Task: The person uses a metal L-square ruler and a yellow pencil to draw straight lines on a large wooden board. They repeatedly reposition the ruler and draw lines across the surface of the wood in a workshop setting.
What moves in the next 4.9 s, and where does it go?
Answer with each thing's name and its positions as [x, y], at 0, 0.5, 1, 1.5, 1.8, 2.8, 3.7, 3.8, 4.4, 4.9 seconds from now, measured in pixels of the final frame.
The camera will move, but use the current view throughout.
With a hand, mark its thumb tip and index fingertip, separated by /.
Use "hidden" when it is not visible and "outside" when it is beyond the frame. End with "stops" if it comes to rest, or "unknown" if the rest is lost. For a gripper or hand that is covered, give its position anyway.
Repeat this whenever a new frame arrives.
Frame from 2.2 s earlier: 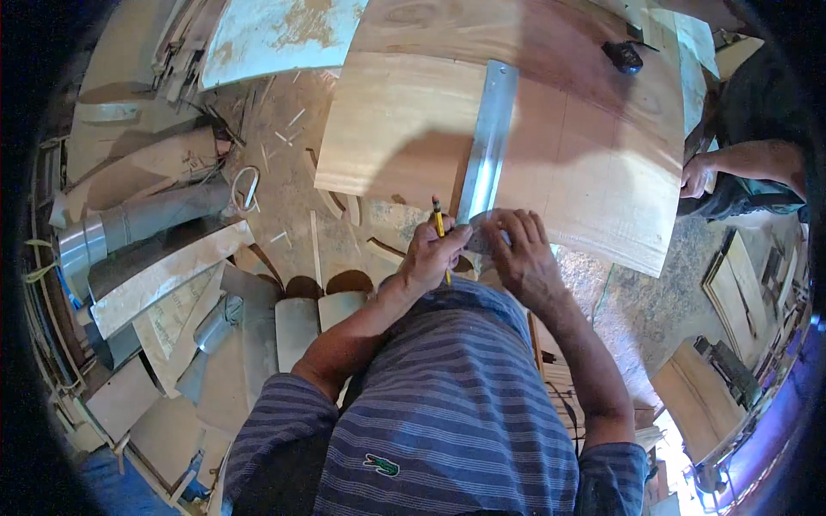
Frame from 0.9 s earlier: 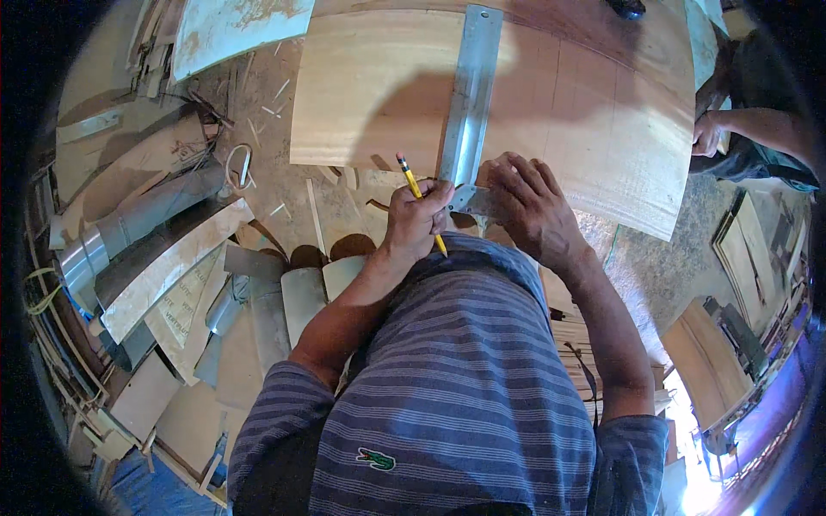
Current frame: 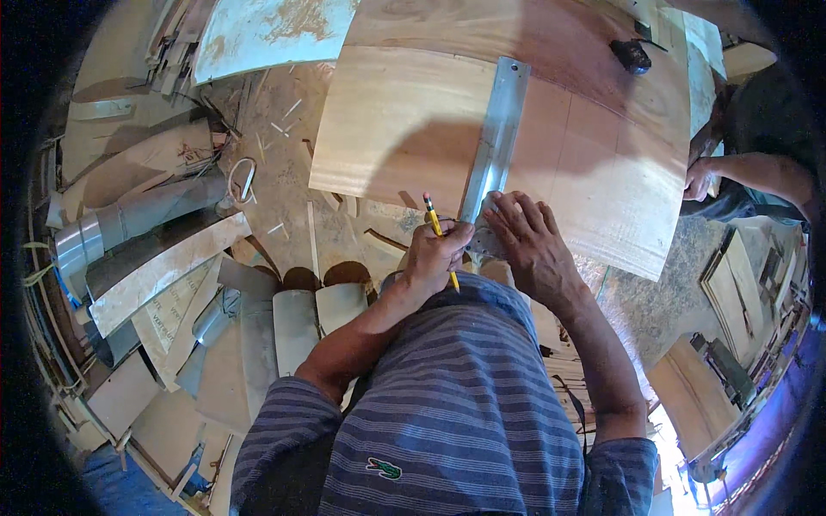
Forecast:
metal L-square ruler: [493, 155] [490, 159] [491, 159] [482, 162] [489, 157] [492, 158] [531, 196] [551, 211] [599, 347] [590, 294]
yellow pencil: [440, 240] [440, 239] [436, 240] [431, 238] [436, 239] [439, 237] [439, 235] [453, 245] [540, 314] [567, 293]
left hand: [468, 228]/[467, 236] [467, 229]/[466, 237] [469, 233]/[464, 240] [460, 230]/[460, 232] [465, 234]/[461, 241] [469, 228]/[462, 245] [472, 253]/[473, 244] [479, 273]/[483, 251] [543, 336]/[554, 319] [567, 303]/[572, 295]
right hand: [513, 251]/[493, 208] [514, 250]/[493, 210] [509, 250]/[493, 210] [489, 250]/[485, 209] [502, 254]/[489, 211] [497, 254]/[496, 214] [510, 265]/[539, 235] [516, 287]/[542, 267] [562, 360]/[567, 355] [579, 302]/[577, 295]

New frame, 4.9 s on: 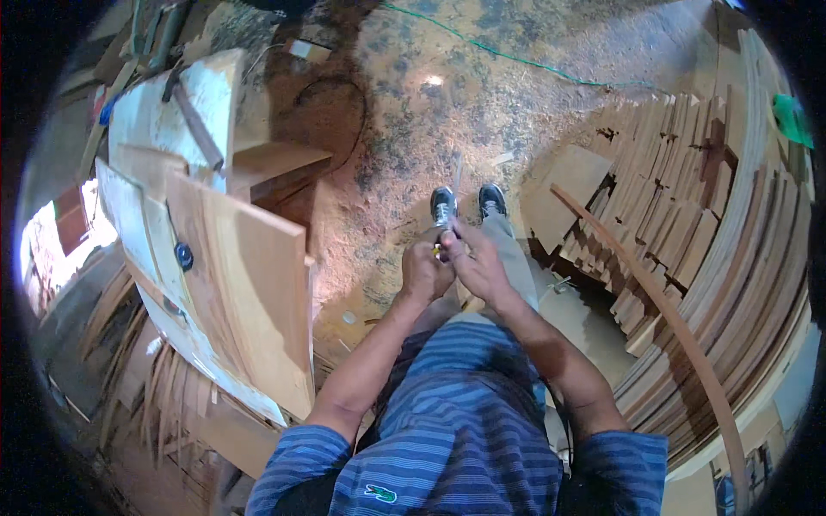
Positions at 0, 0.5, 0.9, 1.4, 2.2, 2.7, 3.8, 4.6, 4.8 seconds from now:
metal L-square ruler: [454, 200] [446, 150] [449, 115] [454, 111] [453, 110] [454, 106] [456, 108] [520, 206] [365, 231]
yellow pencil: [438, 250] [430, 165] [440, 127] [447, 127] [448, 131] [450, 124] [450, 127] [492, 263] [440, 317]
left hand: [455, 246]/[450, 233] [450, 170]/[442, 173] [453, 133]/[444, 135] [459, 131]/[450, 131] [458, 131]/[451, 128] [459, 124]/[453, 121] [460, 128]/[453, 123] [512, 267]/[501, 241] [403, 319]/[393, 288]
right hand: [446, 239]/[450, 225] [487, 273]/[504, 261] [490, 280]/[507, 268] [497, 277]/[514, 264] [499, 277]/[515, 266] [498, 279]/[515, 264] [498, 278]/[514, 264] [499, 281]/[519, 239] [442, 312]/[433, 276]

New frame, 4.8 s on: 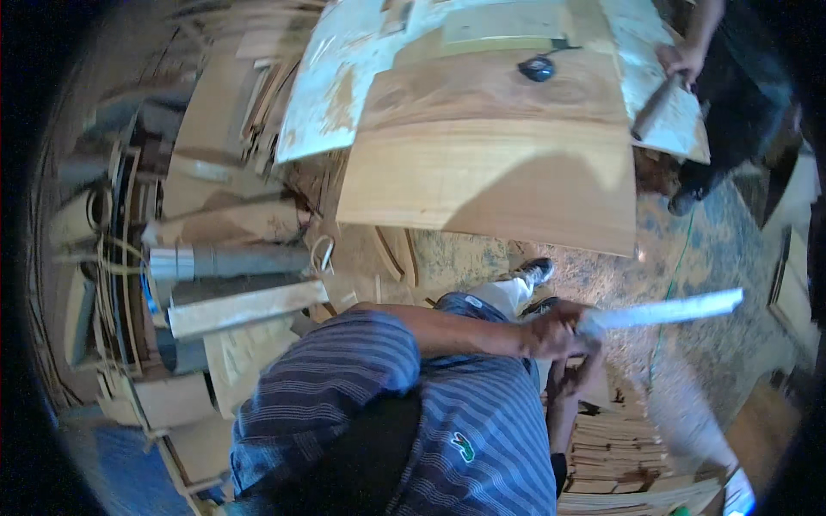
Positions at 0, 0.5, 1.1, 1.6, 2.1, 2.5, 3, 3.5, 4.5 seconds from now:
metal L-square ruler: [652, 313] [441, 194] [435, 193] [441, 193] [441, 190] stops
yellow pencil: [549, 343] [423, 272] [419, 259] [416, 262] [415, 261] [418, 262] [412, 259] [371, 180] [407, 145]
left hand: [592, 341]/[603, 325] [443, 254]/[441, 261] [436, 247]/[436, 252] [431, 243]/[433, 250] [432, 244]/[437, 253] [436, 247]/[439, 254] [430, 245]/[432, 256] [371, 167]/[385, 169] [417, 134]/[419, 134]
right hand: [563, 348]/[588, 336] [484, 272]/[480, 252] [468, 249]/[445, 220] [477, 256]/[462, 222] [463, 253]/[438, 217] stops

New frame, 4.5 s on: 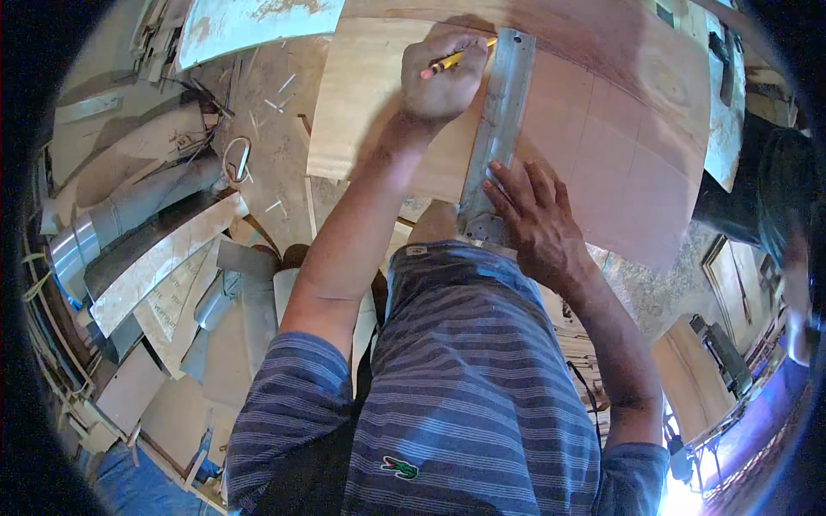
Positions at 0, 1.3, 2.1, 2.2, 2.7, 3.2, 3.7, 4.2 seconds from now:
metal L-square ruler: [497, 133] [497, 129] [495, 138] [496, 139] [493, 142] [474, 140] [455, 140] [433, 138]
yellow pencil: [456, 58] [425, 116] [450, 63] [442, 87] [408, 241] [423, 218] [360, 230] [321, 203]
left hand: [482, 48]/[480, 48] [450, 102]/[448, 92] [478, 55]/[480, 53] [467, 85]/[467, 81] [434, 227]/[429, 240] [469, 210]/[467, 214] [376, 240]/[381, 197] [345, 210]/[344, 169]
right hand: [519, 228]/[492, 183] [519, 228]/[489, 181] [520, 226]/[491, 181] [518, 226]/[489, 181] [514, 227]/[491, 178] [484, 234]/[483, 198] [402, 220]/[411, 200] [395, 196]/[393, 192]

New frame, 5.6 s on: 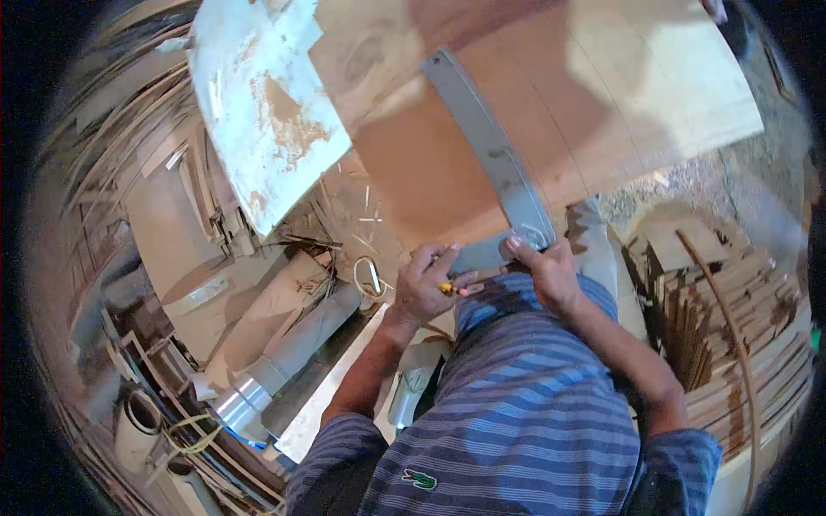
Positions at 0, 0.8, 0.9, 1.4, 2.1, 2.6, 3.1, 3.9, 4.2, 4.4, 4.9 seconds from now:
metal L-square ruler: [499, 161] [508, 151] [506, 150] [506, 152] [506, 152] [505, 152] [505, 154] [499, 153] [499, 152] [524, 143] [721, 182]
yellow pencil: [449, 288] [459, 284] [459, 284] [455, 283] [453, 284] [450, 286] [446, 285] [445, 285] [443, 284] [488, 283] [617, 278]
left hand: [473, 281]/[457, 248] [477, 285]/[459, 243] [476, 286]/[458, 244] [472, 282]/[456, 245] [472, 284]/[457, 245] [470, 281]/[456, 246] [468, 279]/[454, 245] [470, 281]/[455, 246] [470, 279]/[454, 245] [466, 281]/[437, 243] [607, 231]/[619, 221]
right hand: [510, 244]/[509, 238] [520, 236]/[517, 237] [519, 236]/[517, 237] [518, 234]/[514, 234] [517, 237]/[514, 234] [518, 236]/[515, 232] [514, 237]/[512, 235] [514, 235]/[511, 236] [515, 236]/[512, 232] [527, 238]/[522, 232] [679, 255]/[675, 238]

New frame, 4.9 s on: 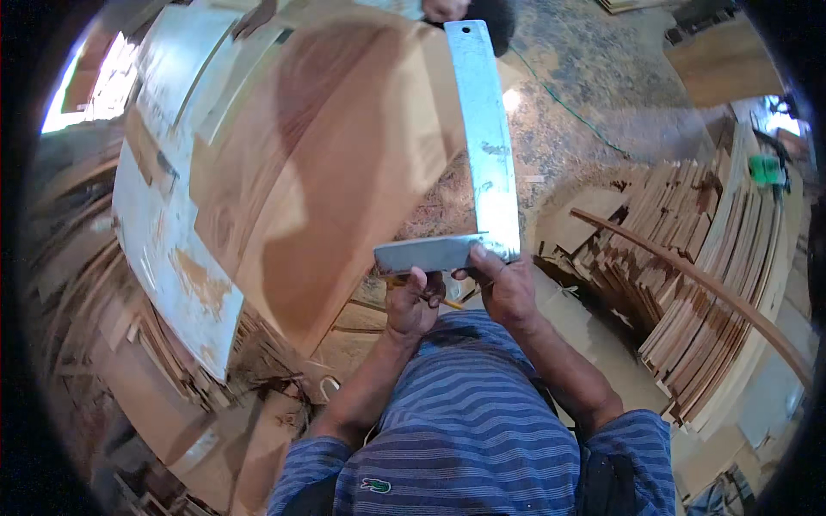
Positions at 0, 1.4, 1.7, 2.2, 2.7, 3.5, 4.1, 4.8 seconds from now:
metal L-square ruler: [492, 161] [523, 143] [510, 143] [506, 131] [513, 128] [522, 114] [523, 150] [615, 130]
yellow pencil: [445, 301] [497, 163] [493, 158] hidden hidden hidden [507, 176] [485, 202]
left hand: [406, 273]/[425, 257] [504, 138]/[502, 141] [505, 135]/[502, 134] [501, 139]/[496, 137] [509, 135]/[504, 133] [519, 122]/[515, 120] [512, 154]/[508, 151] [532, 187]/[517, 180]
right hand: [476, 251]/[469, 239] [526, 242]/[529, 247] [509, 252]/[518, 252] [504, 254]/[515, 255] [502, 255]/[512, 256] [505, 245]/[514, 251] [511, 241]/[515, 248] [619, 147]/[610, 136]

